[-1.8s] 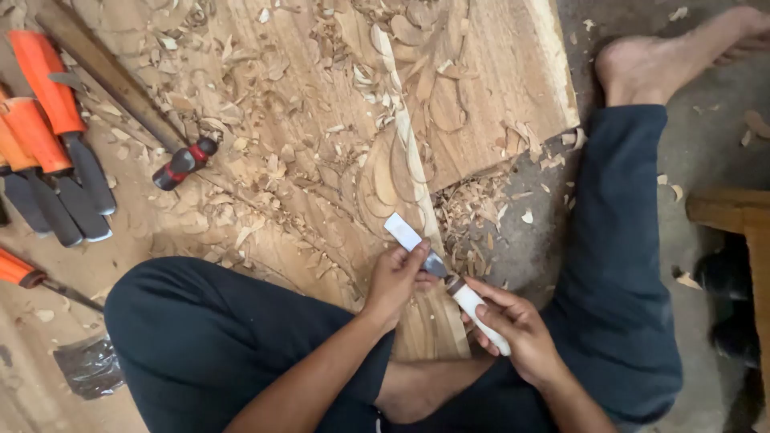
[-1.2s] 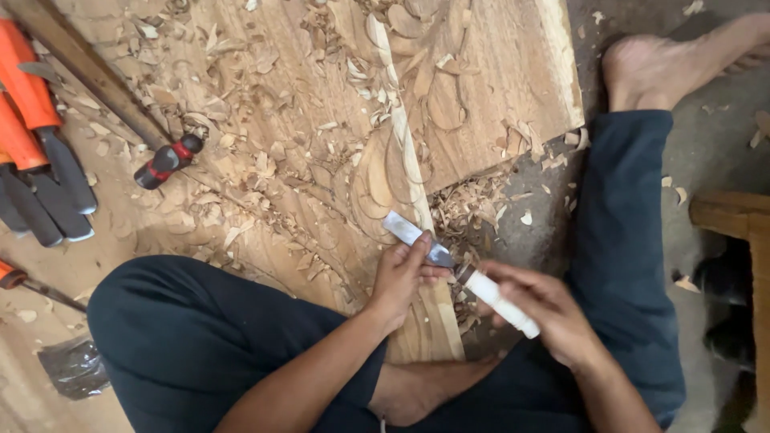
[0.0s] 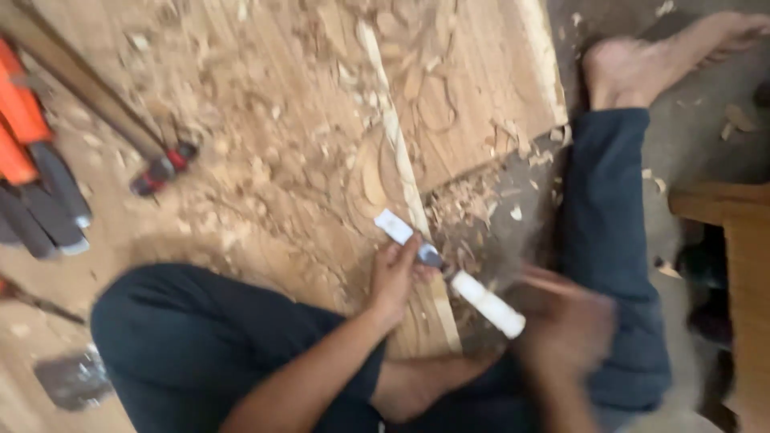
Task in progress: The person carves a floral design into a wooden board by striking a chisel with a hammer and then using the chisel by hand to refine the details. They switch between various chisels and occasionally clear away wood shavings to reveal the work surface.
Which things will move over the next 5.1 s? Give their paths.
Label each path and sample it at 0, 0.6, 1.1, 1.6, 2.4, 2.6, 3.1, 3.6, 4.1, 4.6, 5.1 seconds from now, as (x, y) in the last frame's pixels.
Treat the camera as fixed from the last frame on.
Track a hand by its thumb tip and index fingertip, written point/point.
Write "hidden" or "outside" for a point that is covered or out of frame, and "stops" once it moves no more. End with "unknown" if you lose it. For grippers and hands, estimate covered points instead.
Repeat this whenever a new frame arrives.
white-handled chisel: (449, 272) (423, 283) (474, 273) (428, 288) (436, 282) (437, 283) (435, 285) (386, 284) (362, 208) (253, 102) (253, 102)
red-headed ball-peen hammer: (89, 93) (89, 93) (89, 93) (89, 93) (89, 93) (89, 93) (89, 93) (89, 93) (89, 93) (53, 128) (185, 108)
orange-handled gouge: (36, 138) (36, 138) (36, 138) (36, 138) (36, 138) (36, 138) (36, 138) (36, 138) (36, 138) (36, 138) (32, 108)
left hand: (413, 239)/(426, 250) (405, 240)/(416, 251) (391, 197)/(361, 154) (405, 258)/(414, 263) (408, 249)/(417, 259) (408, 249)/(417, 257) (416, 254)/(424, 264) (360, 272)/(381, 270) (216, 295)/(211, 276) outside (19, 119)/outside
right hand: (578, 302)/(536, 290) (444, 314)/(442, 281) (476, 325)/(486, 285) (455, 322)/(449, 284) (466, 309)/(452, 275) (532, 310)/(520, 285) (508, 329)/(487, 313) (418, 368)/(424, 319) (344, 265)/(357, 237) (129, 201)/(53, 194) (171, 208)/(168, 199)

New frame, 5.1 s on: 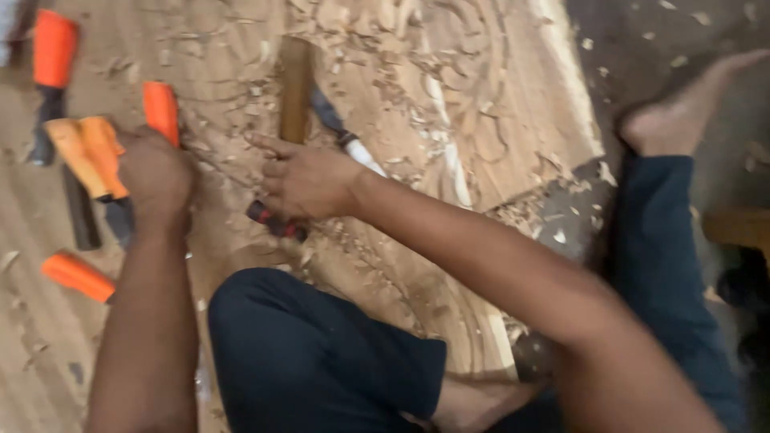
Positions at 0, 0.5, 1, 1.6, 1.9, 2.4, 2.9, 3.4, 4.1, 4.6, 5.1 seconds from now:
red-headed ball-peen hammer: (291, 135) (579, 323) (574, 337) (698, 370) (617, 338) (595, 338) (599, 338) (602, 337) (630, 296) (592, 325) (737, 413)
orange-handled gouge: (166, 138) (397, 147) (446, 192) (490, 237) (487, 242) (471, 209) (460, 211) (472, 219) (497, 231) (458, 212) (483, 234)
left hand: (170, 141)/(151, 136) (448, 172)/(432, 174) (496, 216)/(479, 204) (520, 260)/(527, 237) (515, 270)/(523, 250) (509, 222)/(498, 212) (505, 225)/(486, 220) (512, 231)/(491, 230) (528, 247)/(528, 232) (506, 228)/(484, 219) (510, 261)/(506, 240)
right hand: (289, 206)/(284, 200) (592, 291)/(575, 280) (606, 315)/(582, 296) (591, 321)/(592, 310) (648, 339)/(624, 322) (627, 334)/(605, 315) (636, 334)/(612, 314) (638, 336)/(614, 314) (647, 299)/(623, 284) (616, 319)/(594, 311) (672, 373)/(643, 342)

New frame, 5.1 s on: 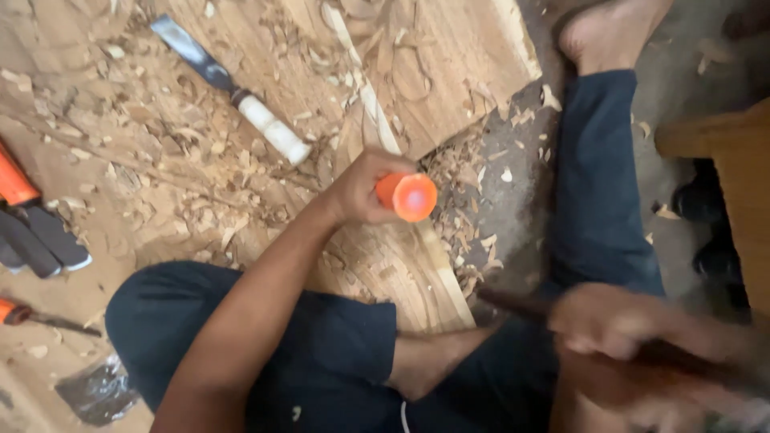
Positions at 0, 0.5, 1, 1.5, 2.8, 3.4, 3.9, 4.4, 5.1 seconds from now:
white-handled chisel: (236, 94) (236, 94) (236, 94) (169, 95) (413, 219) (389, 240) (406, 260) (394, 238) (416, 219)
red-headed ball-peen hammer: (638, 343) (546, 229) (495, 207) stops
orange-handled gouge: (392, 191) (277, 126) (163, 225) (117, 222) stops
left hand: (417, 217)/(412, 195) (329, 141)/(319, 149) (167, 254)/(184, 212) (256, 116)/(238, 93) (382, 201)/(397, 215) (368, 203)/(385, 213) (379, 225)/(398, 244) (376, 210)/(397, 229) (383, 208)/(408, 224)
right hand: (563, 316)/(540, 287) (532, 232)/(522, 229) (478, 194)/(493, 169) (354, 285)/(335, 267) (465, 254)/(447, 228) (421, 294)/(416, 261) (438, 307)/(430, 266) (431, 276)/(425, 234) (468, 251)/(448, 225)

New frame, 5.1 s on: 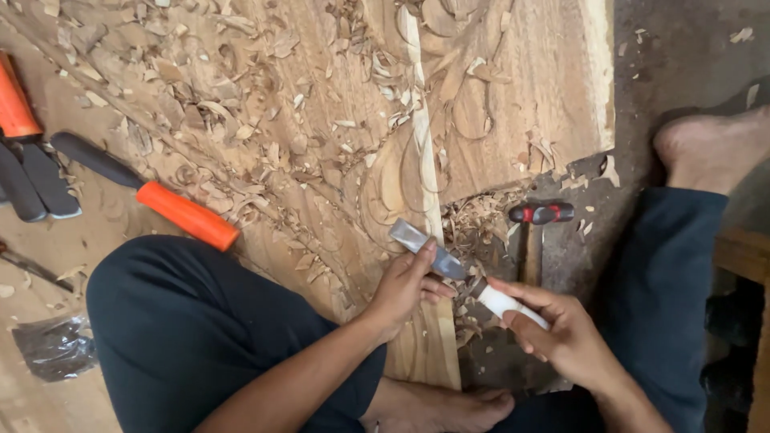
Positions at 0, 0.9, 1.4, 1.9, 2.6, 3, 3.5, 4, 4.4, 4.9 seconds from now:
white-handled chisel: (472, 283) (465, 280) (456, 280) (451, 290) (417, 282) (434, 301) (474, 275) (473, 270) (463, 282) (411, 308)
left hand: (429, 244)/(447, 264) (419, 240)/(436, 256) (418, 242)/(439, 257) (414, 241)/(431, 256) (389, 234)/(407, 245) (404, 252)/(420, 271) (427, 244)/(441, 258) (425, 244)/(440, 252) (420, 248)/(437, 255) (360, 270)/(380, 270)
right hand: (507, 320)/(493, 283) (557, 297)/(540, 274) (603, 310)/(540, 288) (570, 325)/(521, 303) (510, 334)/(469, 315) (453, 344)/(455, 300) (508, 299)/(488, 264) (507, 301)/(485, 267) (494, 314)/(477, 279) (448, 338)/(438, 296)

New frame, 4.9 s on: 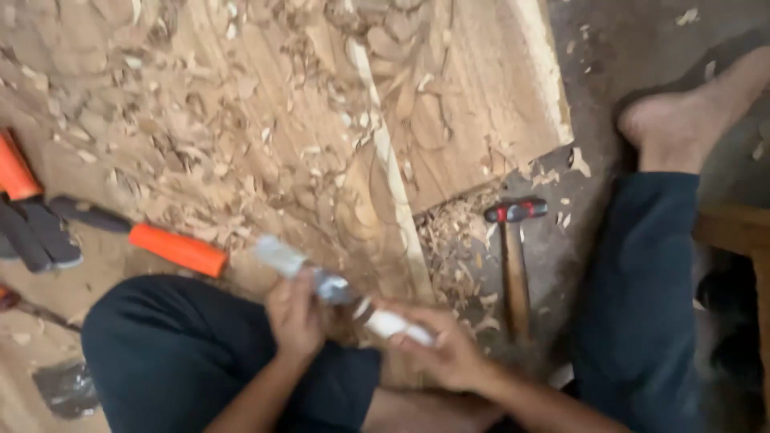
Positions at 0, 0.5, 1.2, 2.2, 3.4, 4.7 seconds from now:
white-handled chisel: (355, 303) (420, 264) (412, 266) (404, 273) (369, 282) (385, 283)
left hand: (304, 274)/(324, 272) (373, 247)/(390, 251) (366, 247)/(383, 252) (362, 246)/(377, 252) (343, 241)/(351, 254) (320, 237)/(300, 200)
right hand: (390, 326)/(375, 287) (454, 281)/(434, 254) (446, 294)/(425, 262) (533, 272)/(475, 275) (493, 300)/(494, 281) (377, 337)/(400, 294)

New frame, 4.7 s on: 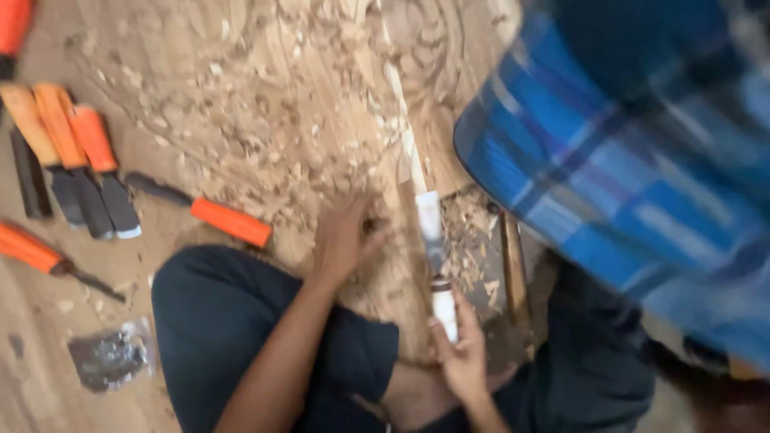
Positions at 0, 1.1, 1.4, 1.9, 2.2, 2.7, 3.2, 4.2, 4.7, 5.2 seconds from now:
white-handled chisel: (439, 277) (438, 295) (451, 286) (444, 289) (431, 289) (407, 282) (448, 295) (397, 283) (435, 290) (404, 288)
left hand: (390, 229)/(375, 197) (407, 255)/(412, 268) (411, 252)/(414, 268) (407, 252)/(412, 262) (398, 248)/(403, 256) (379, 240)/(386, 242) (415, 257)/(418, 269) (369, 239)/(375, 242) (405, 246)/(408, 261) (386, 239)/(393, 248)
right hand: (433, 323)/(452, 287) (456, 331)/(454, 296) (474, 313)/(463, 284) (467, 317)/(459, 288) (451, 321)/(446, 290) (418, 319)/(422, 290) (471, 325)/(463, 296) (412, 323)/(415, 289) (453, 318)/(447, 290) (412, 320)/(417, 289)

